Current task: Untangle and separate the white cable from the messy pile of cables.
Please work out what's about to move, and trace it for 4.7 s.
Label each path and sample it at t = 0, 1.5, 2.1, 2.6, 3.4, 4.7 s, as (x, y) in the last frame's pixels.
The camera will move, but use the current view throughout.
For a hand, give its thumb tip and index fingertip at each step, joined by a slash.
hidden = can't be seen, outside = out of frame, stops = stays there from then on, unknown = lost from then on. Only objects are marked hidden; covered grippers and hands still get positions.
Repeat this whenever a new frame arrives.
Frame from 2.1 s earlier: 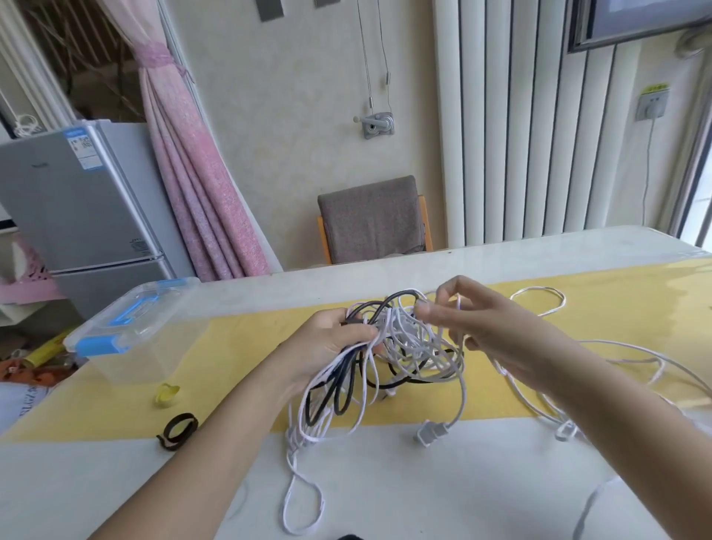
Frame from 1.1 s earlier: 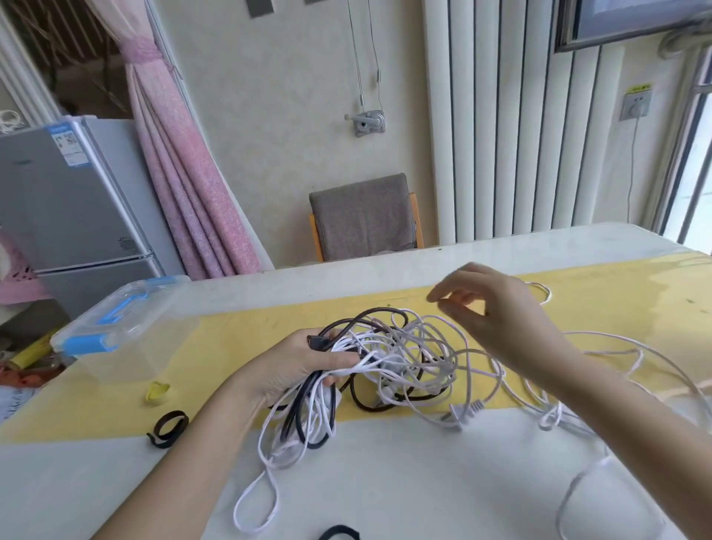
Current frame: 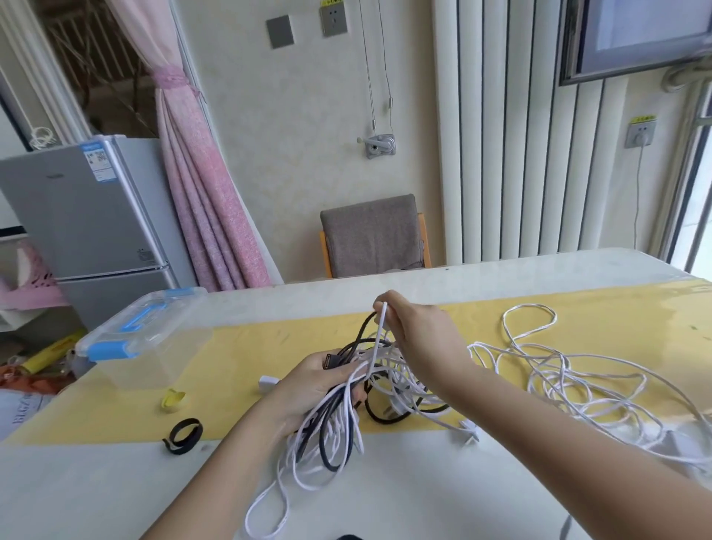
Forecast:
white power cable with plug: (562, 376) (526, 416) (579, 382) (570, 401) (567, 413) (582, 402)
tangled bundle of black and white cables: (356, 395) (382, 415) (379, 418) (397, 401) (386, 394) (334, 355)
left hand: (375, 367)/(366, 381) (349, 414)/(366, 404) (415, 319)/(420, 330) (340, 297)/(346, 298) (303, 302)/(314, 309) (333, 359)/(285, 304)
right hand: (374, 300)/(376, 307) (416, 315)/(390, 321) (401, 379)/(401, 382) (471, 329)/(481, 347) (502, 353)/(480, 356) (561, 294)/(550, 305)

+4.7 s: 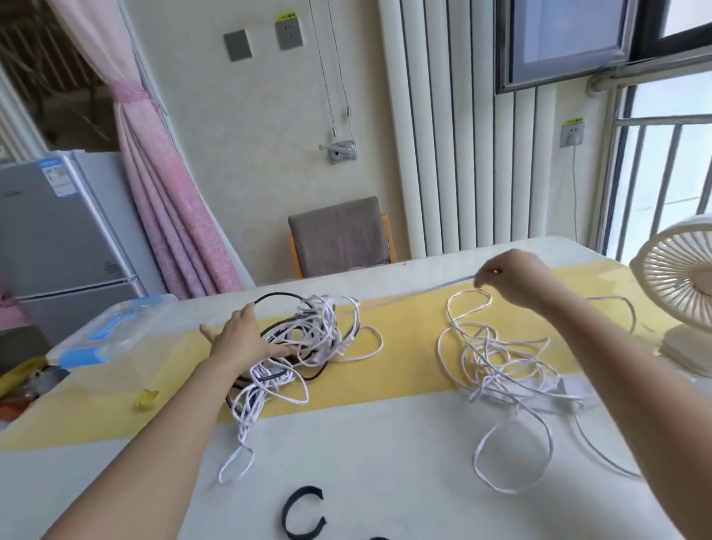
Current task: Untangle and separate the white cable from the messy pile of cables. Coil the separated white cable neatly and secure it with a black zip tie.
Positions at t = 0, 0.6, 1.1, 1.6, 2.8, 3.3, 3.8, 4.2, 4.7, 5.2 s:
white power cable with plug: (498, 362) (506, 353) (503, 353) (498, 360) (504, 362) (512, 373) (509, 358) (507, 337) (535, 380) (479, 336)
tangled bundle of black and white cables: (295, 343) (311, 345) (312, 344) (287, 347) (278, 350) (274, 357) stops
left hand: (296, 347)/(250, 302) (300, 351)/(307, 323) (329, 352)/(317, 383) (271, 336)/(268, 355) (346, 377)/(334, 361) (400, 443)/(386, 416) outside/(374, 465) outside/(367, 464) (448, 372)/(460, 397) (408, 346)/(436, 331)
right hand: (480, 275)/(473, 285) (376, 340)/(374, 336) (358, 333)/(357, 342) (489, 289)/(485, 300) (510, 267)/(513, 271) (453, 428)/(456, 413) (482, 424)/(471, 404) (485, 375)/(471, 373) (439, 375)/(451, 365) (448, 289)/(449, 298)

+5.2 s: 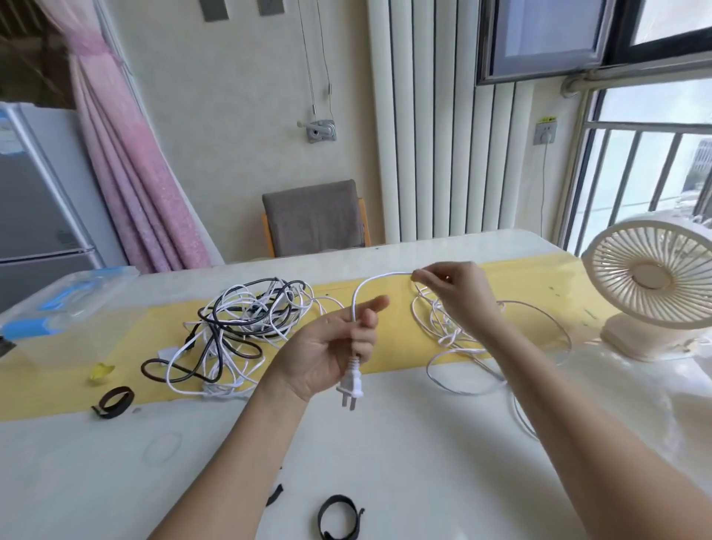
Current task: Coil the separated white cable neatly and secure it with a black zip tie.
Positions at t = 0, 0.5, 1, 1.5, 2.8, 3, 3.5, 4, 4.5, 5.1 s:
white power cable with plug: (439, 317) (453, 319) (451, 324) (469, 332) (443, 328) (444, 331) (433, 347) (442, 330) (447, 331) (347, 352)
left hand: (371, 324)/(399, 311) (319, 294)/(322, 288) (319, 304)/(341, 305) (361, 315)/(368, 375) (274, 289)/(293, 288) (304, 299)/(325, 315) (374, 322)/(384, 373) (340, 302)/(348, 331) (305, 291)/(333, 281) (357, 312)/(368, 366)
right hand: (414, 272)/(415, 281) (361, 335)/(368, 344) (333, 381)/(333, 385) (359, 319)/(361, 326) (345, 377)/(347, 379) (337, 394)/(336, 396) (388, 317)/(386, 317) (435, 287)/(431, 280) (345, 367)/(353, 373) (367, 311)/(376, 316)

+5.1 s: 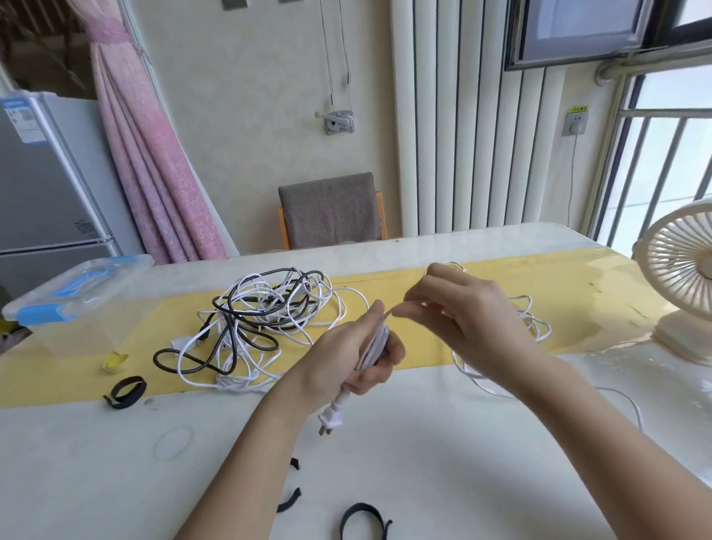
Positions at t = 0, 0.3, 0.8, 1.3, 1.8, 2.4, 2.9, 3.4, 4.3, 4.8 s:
white power cable with plug: (375, 345) (386, 349) (489, 325) (489, 323) (434, 339) (333, 315) (507, 345) (377, 353) (506, 336) (511, 335)
left hand: (386, 301)/(398, 361) (393, 312)/(362, 353) (311, 277)/(352, 296) (372, 305)/(395, 316) (396, 307)/(387, 375) (320, 276)/(318, 294) (322, 277)/(337, 295) (391, 302)/(390, 382) (290, 273)/(319, 273) (378, 308)/(391, 334)
right hand: (399, 299)/(407, 306) (442, 267)/(460, 281) (360, 364)/(364, 369) (347, 408)/(343, 397) (419, 286)/(428, 284) (419, 306)/(415, 311) (371, 399)/(363, 397) (393, 331)/(394, 328) (367, 376)/(356, 367) (391, 367)/(384, 378)

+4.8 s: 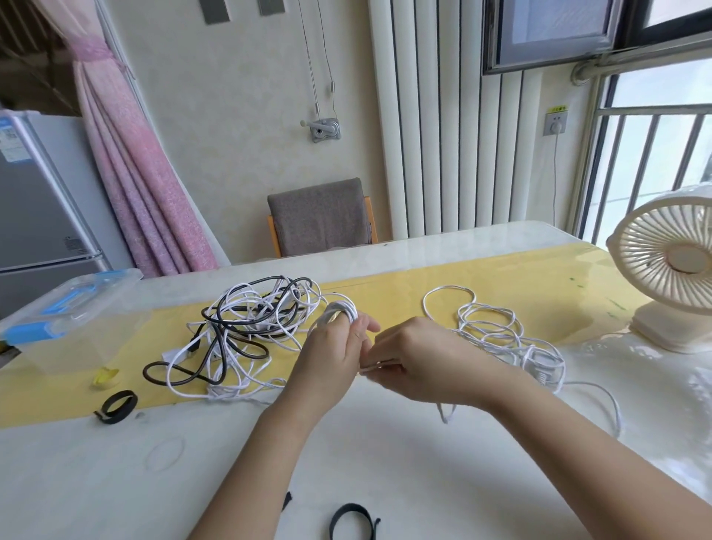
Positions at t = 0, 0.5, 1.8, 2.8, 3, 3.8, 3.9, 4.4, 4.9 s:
white power cable with plug: (489, 332) (451, 349) (468, 322) (343, 362) (332, 336) (362, 355) (362, 357) (315, 323) (319, 322)
left hand: (361, 311)/(375, 336) (385, 330)/(339, 372) (321, 306)/(309, 334) (329, 302)/(370, 292) (335, 290)/(347, 265) (373, 312)/(382, 378) (380, 314)/(363, 380) (296, 281)/(302, 296) (307, 277)/(329, 316)
right hand: (375, 368)/(369, 380) (435, 308)/(423, 302) (495, 259)/(496, 215) (367, 324)/(347, 337) (348, 360)/(338, 366) (380, 321)/(398, 315) (393, 311)/(407, 307) (400, 332)/(370, 345) (370, 380)/(341, 387)

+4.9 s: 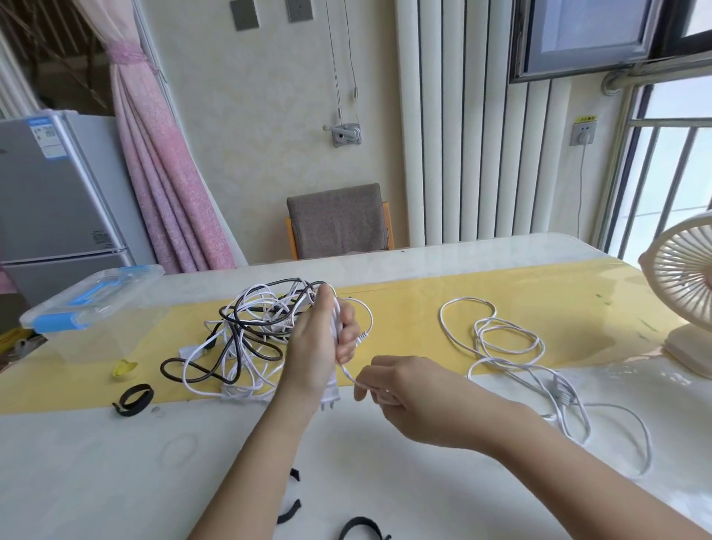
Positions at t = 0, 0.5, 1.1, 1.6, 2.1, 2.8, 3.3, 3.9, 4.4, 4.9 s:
white power cable with plug: (336, 328) (399, 378) (421, 316) (365, 342) (357, 361) (379, 369) (327, 334) (329, 329) (349, 340) (371, 361)
left hand: (326, 282)/(346, 323) (392, 324)/(386, 383) (341, 334)/(301, 346) (365, 344)/(330, 359) (360, 318)/(332, 360) (375, 310)/(355, 349) unknown
right hand: (385, 390)/(355, 395) (398, 351)/(395, 365) (514, 266)/(504, 269) (432, 335)/(397, 268) (355, 377)/(355, 363) (377, 337)/(397, 381) (380, 318)/(362, 346) (424, 331)/(393, 310) (443, 266)/(400, 285) (366, 369)/(362, 372)

